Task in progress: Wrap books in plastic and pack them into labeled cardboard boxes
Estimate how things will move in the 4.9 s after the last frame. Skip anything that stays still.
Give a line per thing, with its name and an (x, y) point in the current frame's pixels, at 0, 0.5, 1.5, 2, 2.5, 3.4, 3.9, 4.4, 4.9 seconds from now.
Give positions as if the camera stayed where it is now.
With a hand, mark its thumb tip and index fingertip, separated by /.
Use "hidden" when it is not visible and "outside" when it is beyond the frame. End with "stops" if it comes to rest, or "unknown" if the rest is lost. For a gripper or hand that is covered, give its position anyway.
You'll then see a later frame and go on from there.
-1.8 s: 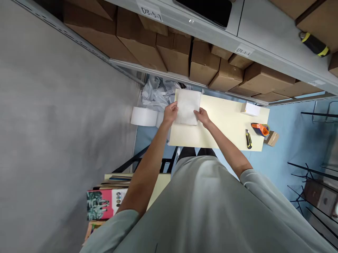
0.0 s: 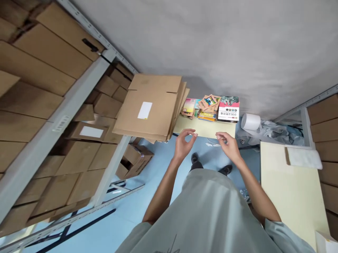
cardboard box with white label: (148, 107) (148, 107) (144, 108) (152, 103) (231, 117) (314, 194) (297, 192) (317, 202) (310, 213)
left hand: (196, 134)/(194, 137) (138, 127)/(141, 128) (147, 125)/(150, 122) (125, 121)/(124, 119) (203, 135)/(204, 128) (325, 176)/(312, 157) (317, 154)/(308, 147) (324, 175)/(325, 165) (333, 181)/(327, 173)
right hand: (216, 136)/(214, 136) (162, 128)/(164, 127) (158, 118)/(165, 123) (159, 117)/(172, 124) (243, 186)/(246, 186) outside unknown

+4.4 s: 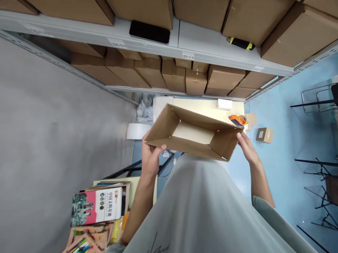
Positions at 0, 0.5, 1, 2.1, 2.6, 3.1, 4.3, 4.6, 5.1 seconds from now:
cardboard box with white label: (194, 133) (212, 136) (210, 131) (211, 131) (211, 129) (212, 130) (209, 128) (211, 129) (212, 130)
left hand: (164, 143)/(156, 130) (167, 140)/(161, 140) (169, 138)/(166, 138) (172, 138)/(170, 132) (170, 140)/(167, 128) (170, 140)/(169, 128) (171, 140)/(170, 128) (186, 137)/(183, 128) (197, 145)/(189, 129)
right hand: (237, 133)/(231, 127) (242, 141)/(241, 141) (240, 130)/(236, 128) (236, 110)/(237, 114) (236, 105)/(238, 110) (228, 108)/(233, 112) (196, 104)/(206, 107) (195, 105)/(205, 107) (253, 124)/(249, 122)

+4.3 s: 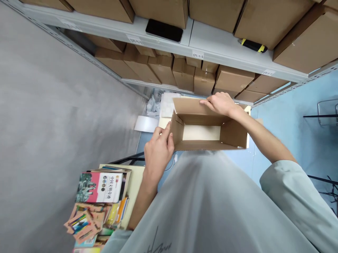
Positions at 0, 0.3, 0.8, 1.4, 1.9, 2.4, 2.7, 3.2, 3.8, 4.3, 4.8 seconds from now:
cardboard box with white label: (208, 128) (208, 129) (207, 133) (205, 130) (204, 132) (199, 131) (199, 130) (202, 129) (208, 128) (212, 126) (211, 127)
orange and blue tape dispenser: (250, 122) (250, 122) (250, 122) (250, 122) (250, 122) (250, 122) (250, 120) (243, 122) (257, 112) (193, 131) (189, 131)
left hand: (170, 136)/(171, 123) (185, 134)/(184, 125) (195, 143)/(190, 127) (189, 144)/(184, 118) (190, 131)/(178, 108) (187, 126)/(183, 120) (189, 124)/(184, 118) (190, 124)/(184, 118) (190, 125)/(186, 118) (188, 126)/(188, 119) (175, 129)/(182, 130)
right hand: (199, 103)/(209, 107) (198, 104)/(208, 107) (253, 128)/(251, 127) (242, 132)/(229, 132) (232, 135)/(240, 117) (239, 133)/(235, 124) (242, 122)/(240, 120) (241, 127)/(242, 125) (254, 119)/(254, 121) (197, 134)/(212, 134) (194, 135)/(211, 134)

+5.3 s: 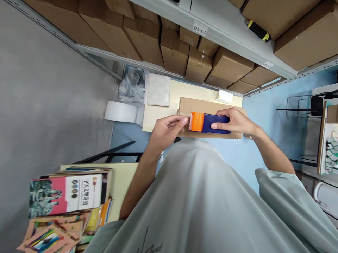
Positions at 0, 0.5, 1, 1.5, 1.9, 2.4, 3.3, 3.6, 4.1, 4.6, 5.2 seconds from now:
cardboard box with white label: (210, 118) (210, 118) (210, 118) (210, 118) (210, 118) (210, 118) (208, 118) (208, 118) (210, 118) (223, 119) (232, 118)
orange and blue tape dispenser: (210, 123) (209, 123) (216, 123) (218, 118) (221, 113) (214, 114) (213, 117) (213, 117) (214, 118) (236, 121) (242, 117)
left hand: (192, 120)/(188, 121) (191, 123)/(186, 124) (179, 118)/(175, 120) (171, 113)/(167, 116) (167, 110)/(165, 113) (168, 113)/(165, 116) (179, 116)/(175, 113) (185, 125)/(180, 111) (206, 137)/(198, 101) (195, 129)/(181, 108) (225, 138)/(226, 105)
right hand: (209, 128)/(222, 126) (206, 128)/(223, 127) (212, 128)/(231, 128) (212, 121)/(227, 123) (214, 115)/(224, 117) (207, 117)/(222, 119) (208, 118)/(223, 120) (207, 118)/(221, 121) (206, 118)/(220, 121) (231, 120)/(240, 120) (239, 118)/(244, 118)

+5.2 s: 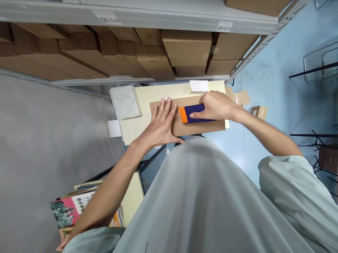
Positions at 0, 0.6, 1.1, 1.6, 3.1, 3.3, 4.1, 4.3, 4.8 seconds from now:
cardboard box with white label: (189, 117) (189, 119) (197, 119) (198, 118) (179, 117) (179, 117) (176, 118) stops
orange and blue tape dispenser: (196, 114) (203, 115) (232, 116) (227, 117) (218, 115) (227, 107) (216, 106) stops
left hand: (186, 143)/(177, 103) (182, 139)/(179, 111) (190, 138)/(189, 114) (211, 137)/(207, 109) (191, 135)/(191, 113) (189, 136)/(190, 113) (157, 125)/(149, 123) (157, 124)/(158, 122) (146, 120)/(150, 117)
right hand: (189, 116)/(202, 113) (191, 120)/(203, 112) (226, 119)/(236, 117) (223, 118)/(234, 118) (215, 114)/(220, 112) (221, 108)/(224, 109) (201, 113)/(207, 103) (200, 110)/(201, 103) (204, 107)/(203, 104)

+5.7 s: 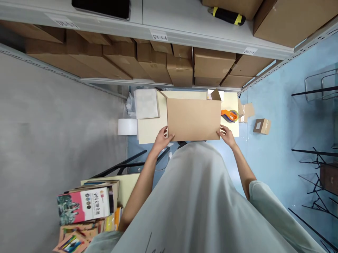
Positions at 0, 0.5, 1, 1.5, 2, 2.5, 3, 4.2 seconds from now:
cardboard box with white label: (193, 118) (194, 116) (191, 120) (193, 120) (193, 121) (191, 129) (194, 126) (195, 119)
right hand: (216, 129)/(218, 123) (226, 120)/(226, 121) (222, 131)/(229, 121) (224, 122)/(220, 117) (218, 122)/(225, 113) (221, 109)/(220, 112) (218, 104)/(222, 112) (215, 90)/(221, 101)

